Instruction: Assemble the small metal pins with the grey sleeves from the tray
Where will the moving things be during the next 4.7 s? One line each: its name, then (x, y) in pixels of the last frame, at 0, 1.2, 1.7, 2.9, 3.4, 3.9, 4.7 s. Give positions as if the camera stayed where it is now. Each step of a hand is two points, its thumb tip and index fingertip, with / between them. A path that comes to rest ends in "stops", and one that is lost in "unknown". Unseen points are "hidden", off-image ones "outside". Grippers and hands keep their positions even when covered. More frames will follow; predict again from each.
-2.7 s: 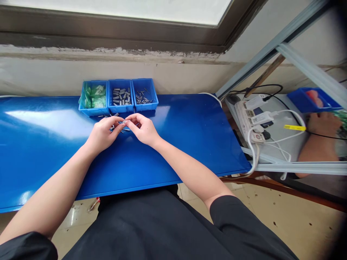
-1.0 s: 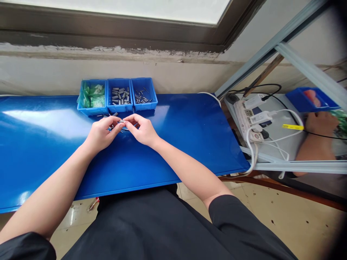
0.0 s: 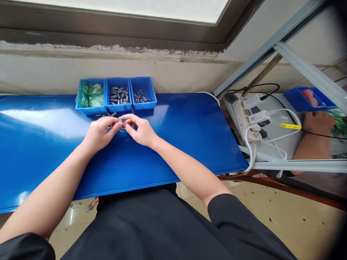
grey sleeve: (120, 122) (124, 119) (123, 121) (135, 108) (135, 111) (133, 113) hidden
right hand: (124, 124)/(118, 120) (123, 122)/(123, 120) (121, 124)/(122, 121) (138, 105)/(138, 110) (137, 106)/(137, 108) (132, 109)/(132, 109) (134, 122)/(125, 119)

